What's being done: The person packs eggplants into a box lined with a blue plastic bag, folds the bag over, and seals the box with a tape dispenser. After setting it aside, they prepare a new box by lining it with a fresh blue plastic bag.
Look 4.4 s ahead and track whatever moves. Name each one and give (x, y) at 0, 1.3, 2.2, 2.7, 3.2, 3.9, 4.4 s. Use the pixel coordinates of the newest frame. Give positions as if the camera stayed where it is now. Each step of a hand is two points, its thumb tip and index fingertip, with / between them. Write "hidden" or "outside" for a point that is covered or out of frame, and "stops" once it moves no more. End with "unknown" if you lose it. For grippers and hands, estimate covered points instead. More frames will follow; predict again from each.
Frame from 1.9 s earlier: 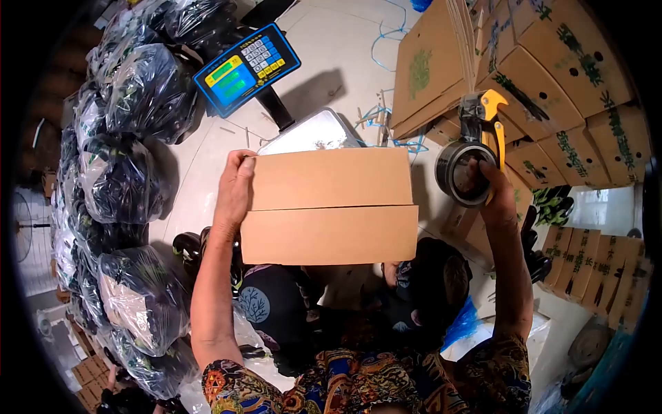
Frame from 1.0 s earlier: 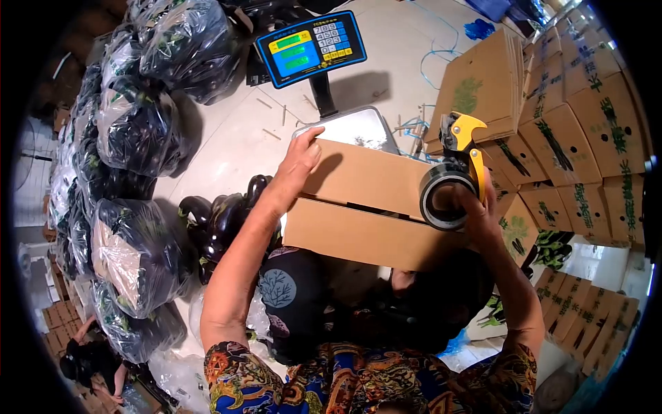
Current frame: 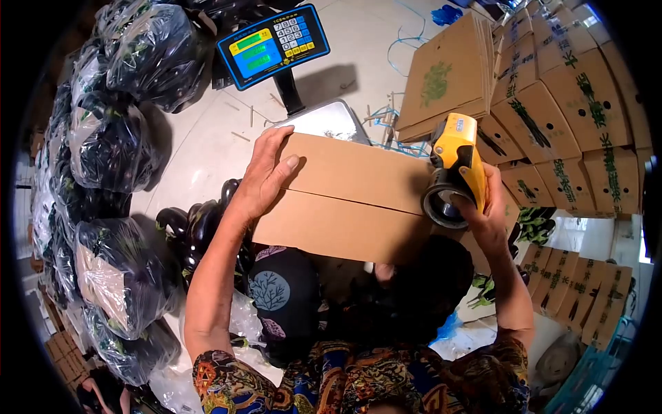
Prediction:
brown cardboard box: (346, 199) (301, 215) (292, 209) (326, 200) (324, 197) (338, 205) (347, 202)
yellow tape dispenser: (455, 174) (303, 196) (313, 189) (317, 187) (314, 189) (308, 192) (443, 216)
left hand: (292, 156)/(290, 130) (276, 178)/(290, 183) (188, 176)/(193, 188) (274, 177)/(275, 180) (262, 157)/(273, 152) (296, 142)/(276, 118) (301, 143)/(278, 121)
right hand: (455, 196)/(470, 164) (341, 221)/(341, 167) (351, 219)/(355, 159) (347, 217)/(343, 162) (348, 218)/(338, 165) (346, 220)/(344, 168) (457, 237)/(466, 200)

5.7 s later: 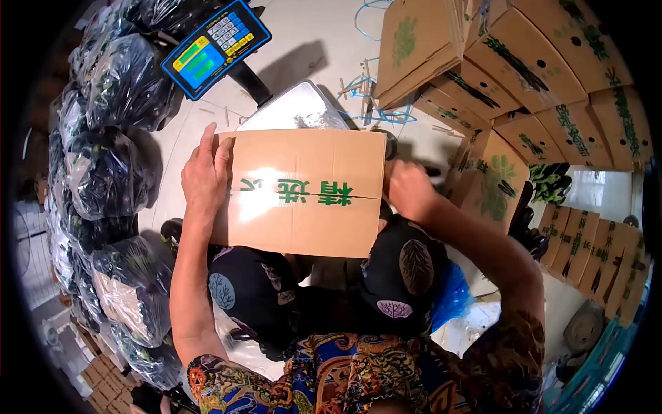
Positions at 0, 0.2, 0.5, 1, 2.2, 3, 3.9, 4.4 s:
brown cardboard box: (298, 193) (290, 192) (293, 185) (292, 189) (282, 167) (299, 138) (267, 171) (275, 158)
yellow tape dispenser: (391, 166) (384, 160) (386, 145) (381, 143) (414, 176) stops
dark purple eggplant: hidden hidden hidden hidden hidden (255, 350) (280, 328) (292, 324)
left hand: (227, 143)/(213, 126) (217, 146)/(205, 130) (220, 141)/(208, 128) (221, 139)/(208, 128) (169, 160)/(174, 155) (208, 334)/(200, 333) (277, 339)/(264, 333) (286, 328)/(275, 321)
right hand: (396, 201)/(400, 187) (390, 184)/(395, 174) (391, 147)/(397, 140) (400, 151)/(400, 149) (359, 123)/(339, 124) (281, 227)/(288, 214) (230, 280)/(227, 270) (244, 264)/(242, 253)

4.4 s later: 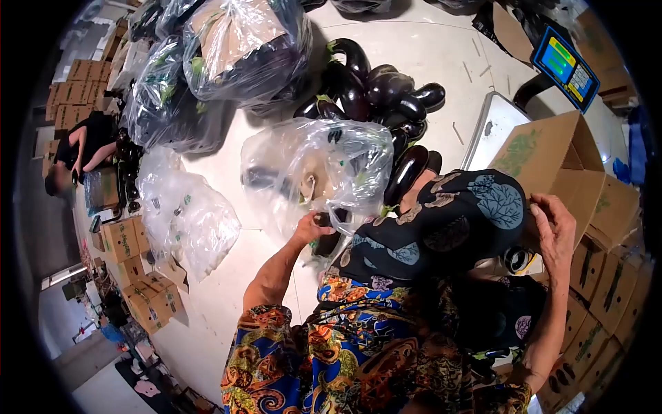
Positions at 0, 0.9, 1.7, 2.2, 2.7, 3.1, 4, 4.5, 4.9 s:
brown cardboard box: (548, 171) (551, 176) (561, 212) stops
dark purple eggplant: (331, 232) (314, 183) (319, 174) hidden hidden hidden hidden hidden hidden
blue plastic liner bag: hidden hidden hidden hidden hidden (436, 352) (610, 302) (639, 172) (613, 192)
left hand: (331, 231)/(323, 213) (294, 190)/(316, 174) (315, 168)/(305, 173) (346, 188)/(331, 187) (531, 177)/(541, 156) (541, 333)/(547, 321) unknown
right hand: (537, 208)/(537, 199) (533, 205)/(531, 197) (555, 328)/(553, 324) (442, 343)/(447, 350) (486, 359)/(485, 361) (441, 363)/(439, 364) (525, 341)/(539, 337) (594, 186)/(595, 170) (565, 200)/(566, 198)

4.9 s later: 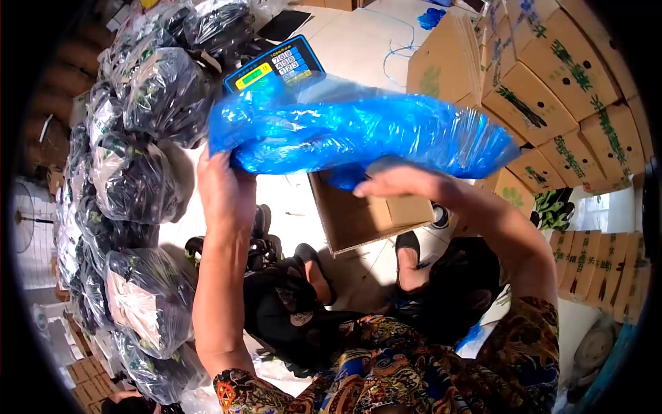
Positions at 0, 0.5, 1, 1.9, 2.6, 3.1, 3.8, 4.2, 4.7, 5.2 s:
brown cardboard box: (370, 207) (370, 207) (344, 234) (351, 237) (352, 213) stops
blue plastic liner bag: (357, 132) (288, 143) (304, 193) (363, 232) (369, 197) (379, 206) (406, 215) (390, 216) (361, 195) (337, 162)
left hand: (227, 135)/(234, 118) (194, 156)/(196, 140) (251, 155)/(259, 139) (282, 203)/(264, 169) (337, 234)/(330, 221) (360, 177)/(361, 169) (366, 181)/(366, 186) (349, 175)/(349, 182) (232, 171)/(238, 177) (223, 143)/(223, 148)
right hand: (357, 189)/(362, 179) (401, 173)/(404, 150) (395, 228)/(404, 212) (373, 222)/(373, 212) (383, 166)/(382, 161) (376, 217)/(378, 206) (392, 201)/(391, 209) (376, 211)/(380, 209) (465, 128)/(455, 128) (421, 103)/(415, 109)

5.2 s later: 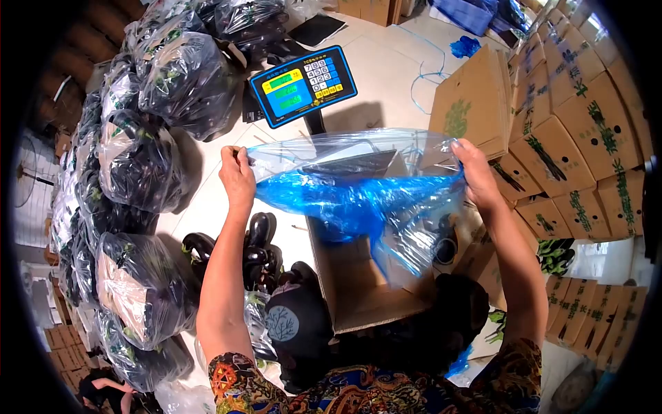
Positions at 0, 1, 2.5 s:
brown cardboard box: (370, 248) (371, 252) (347, 253)
left hand: (241, 149)/(240, 154) (319, 231)/(308, 209) (281, 237)/(275, 204)
right hand: (453, 143)/(446, 148) (410, 224)/(415, 224) (354, 230)/(358, 224)

